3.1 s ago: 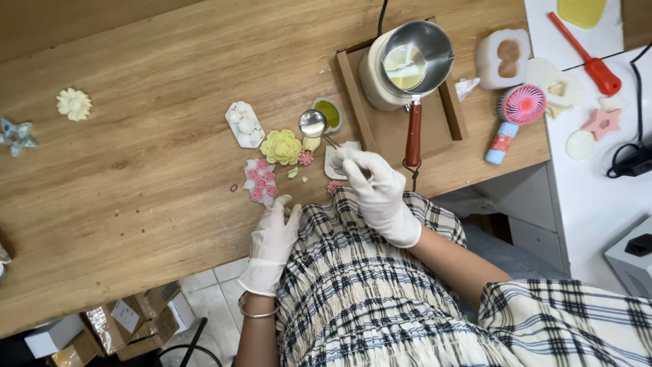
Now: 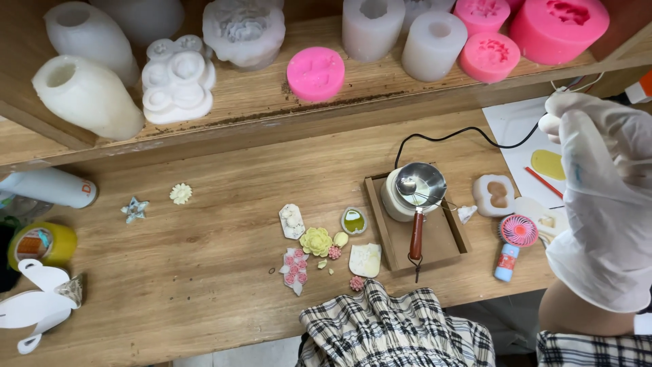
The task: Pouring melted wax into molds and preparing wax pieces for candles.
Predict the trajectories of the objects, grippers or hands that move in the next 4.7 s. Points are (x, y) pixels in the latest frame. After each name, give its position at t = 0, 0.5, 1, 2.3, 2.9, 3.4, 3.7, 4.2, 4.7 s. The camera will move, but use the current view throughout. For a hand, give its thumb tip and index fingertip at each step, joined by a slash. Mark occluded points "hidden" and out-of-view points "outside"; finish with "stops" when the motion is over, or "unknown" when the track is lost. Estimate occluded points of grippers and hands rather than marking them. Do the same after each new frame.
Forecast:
small metal spoon with wire handle: (407, 187) (407, 187) (407, 187) (407, 187) (403, 164) (419, 179) (413, 182) (411, 178) (415, 165)
steel melting pot with wooden handle: (420, 186) (420, 186) (420, 186) (420, 186) (420, 186) (417, 172) (417, 171) (416, 163) (416, 163)
small round pink silicone flower mold: (489, 57) (489, 57) (510, 88) (387, 232) (420, 239) (417, 242) (417, 241) (416, 234) (400, 194)
right hand: (573, 117)/(562, 103) (478, 81)/(513, 34) (487, 104)/(538, 65) (428, 208)/(448, 186) (427, 167)/(420, 162) (450, 167)/(438, 170) (448, 167)/(437, 170) (456, 160)/(440, 165) (469, 145)/(453, 152)

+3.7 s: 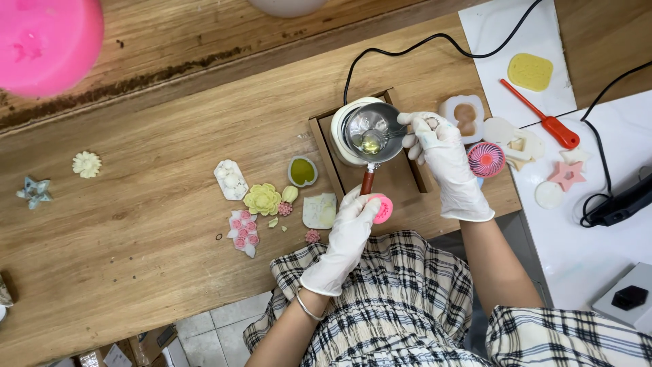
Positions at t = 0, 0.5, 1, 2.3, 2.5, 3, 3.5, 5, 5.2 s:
small round pink silicone flower mold: (379, 208) (376, 206) (355, 163) (359, 158) stops
left hand: (375, 202)/(381, 200) (364, 199)/(371, 195) (331, 157)/(350, 154) (330, 149)/(354, 146) (330, 149)/(353, 143) stops
right hand: (415, 119)/(402, 121) (425, 111)/(405, 117) (439, 99)/(418, 107) (436, 116)/(415, 119) (435, 117)/(415, 118) (434, 118)/(415, 118) (434, 120)/(414, 118) (440, 122)/(420, 118) (440, 122)/(421, 118)

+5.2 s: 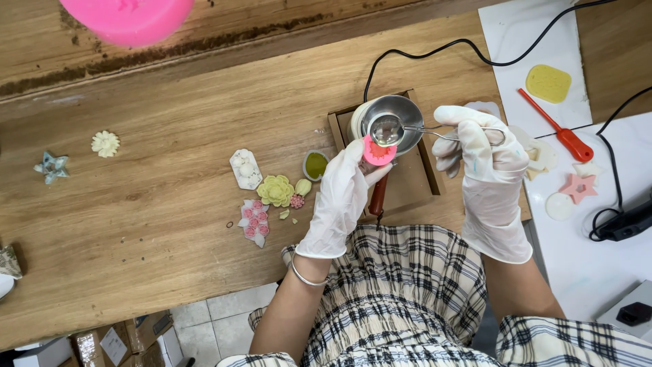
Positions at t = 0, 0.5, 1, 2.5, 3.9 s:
small metal spoon with wire handle: (387, 131) (388, 129) (389, 128) (391, 125) (471, 154)
small round pink silicone flower mold: (379, 151) (380, 150) (381, 150) (381, 149) (350, 152)
left hand: (352, 140)/(375, 135) (353, 140)/(376, 135) (353, 140)/(376, 135) (355, 139)/(376, 135) (321, 150)/(339, 143)
right hand: (469, 122)/(449, 116) (470, 125)/(450, 116) (473, 124)/(452, 116) (478, 124)/(458, 116) (471, 196)/(476, 180)

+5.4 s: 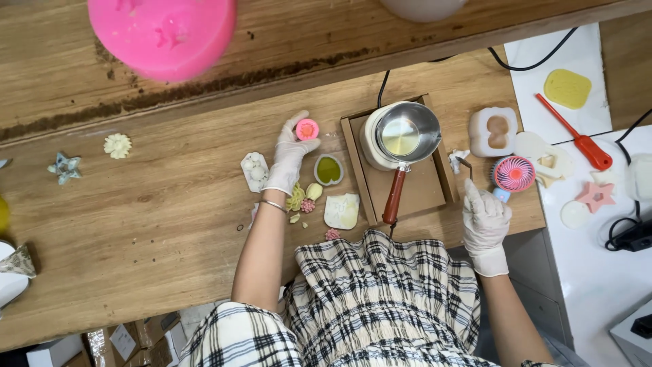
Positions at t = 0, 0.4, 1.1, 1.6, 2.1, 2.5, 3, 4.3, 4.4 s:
small metal spoon with wire handle: (465, 163) (465, 161) (469, 163) (513, 160) (568, 168) (538, 162) (524, 180) (447, 148) (435, 152)
crumpled white tissue: (457, 159) (457, 159) (457, 159) (457, 159) (491, 161) (515, 161) (503, 171) (472, 170) (472, 170)
left hand: (319, 143)/(307, 113) (316, 137)/(304, 111) (314, 142)/(281, 111) (478, 174)/(477, 171) (493, 156)/(493, 161) (525, 172)/(513, 143) (506, 169)/(502, 162) (394, 192)/(399, 205) (394, 195)/(397, 207)
right hand: (468, 196)/(468, 181) (468, 196)/(468, 180) (474, 196)/(476, 180) (554, 198)/(542, 183) (613, 217)/(603, 199) (571, 207)/(567, 189) (575, 216)/(564, 201) (532, 160)/(508, 153) (513, 157)/(491, 150)

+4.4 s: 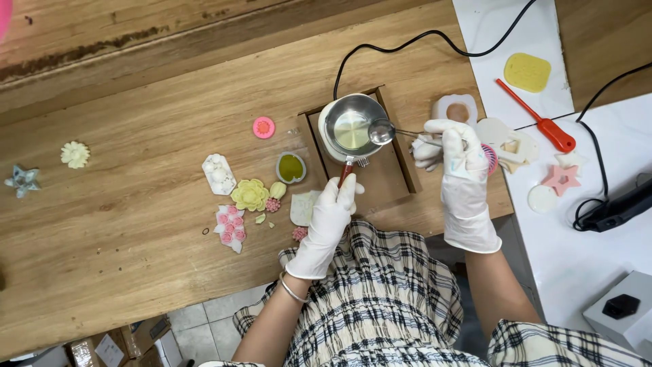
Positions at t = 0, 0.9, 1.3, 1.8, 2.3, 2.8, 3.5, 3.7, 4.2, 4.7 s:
small metal spoon with wire handle: (382, 133) (369, 137) (367, 138) (368, 138) (380, 123) (376, 139) (372, 139) (371, 139) (367, 141) (337, 131)
steel melting pot with wooden handle: (357, 126) (367, 132) (369, 132) (369, 133) (367, 130) (369, 132) (371, 135) (370, 135) (362, 134) (332, 146)
left hand: (352, 180)/(359, 192) (353, 192)/(345, 188) (353, 193)/(344, 189) (353, 193)/(344, 188) (352, 191)/(343, 186) (353, 192)/(343, 187) (354, 193)/(344, 191) (354, 193)/(343, 190) (346, 192)/(338, 190) (324, 206)/(320, 203)
right hand: (454, 131)/(435, 126) (428, 125)/(412, 123) (427, 124)/(411, 124) (429, 125)/(413, 124) (431, 131)/(422, 122) (433, 127)/(419, 126) (427, 127)/(413, 126) (428, 127)/(414, 126) (431, 124)/(415, 127) (406, 100)/(389, 108)

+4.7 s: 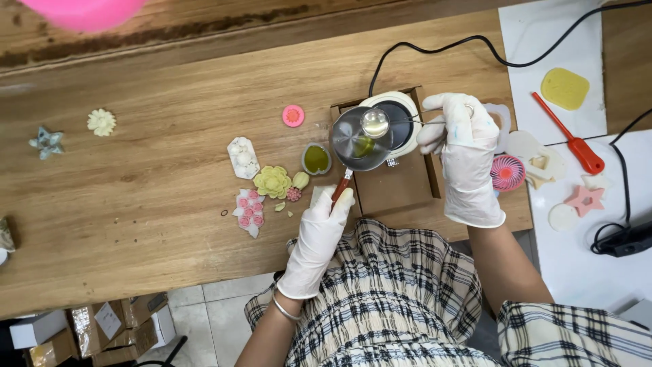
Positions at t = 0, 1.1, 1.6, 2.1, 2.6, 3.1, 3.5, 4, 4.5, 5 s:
small metal spoon with wire handle: (376, 123) (283, 104) (297, 112) (290, 110) (279, 107) (255, 144) (257, 173) (268, 173) (291, 163) (338, 137)
steel melting pot with wooden handle: (362, 139) (225, 176) (209, 176) (215, 175) (226, 173) (248, 161) (263, 167) (277, 167) (300, 156) (353, 133)
left hand: (349, 198)/(344, 195) (234, 234)/(237, 232) (218, 230)/(225, 234) (222, 230)/(228, 232) (231, 228)/(234, 227) (250, 215)/(249, 212) (257, 218)/(259, 218) (268, 223)/(266, 220) (288, 216)/(285, 210) (333, 196)/(327, 190)
right hand: (454, 99)/(433, 105) (329, 77)/(319, 86) (331, 79)/(324, 89) (311, 88)/(306, 96) (291, 108)/(290, 101) (311, 135)/(301, 133) (361, 160)/(362, 155) (375, 156)/(383, 161) (377, 169)/(393, 160) (406, 142)/(397, 135)

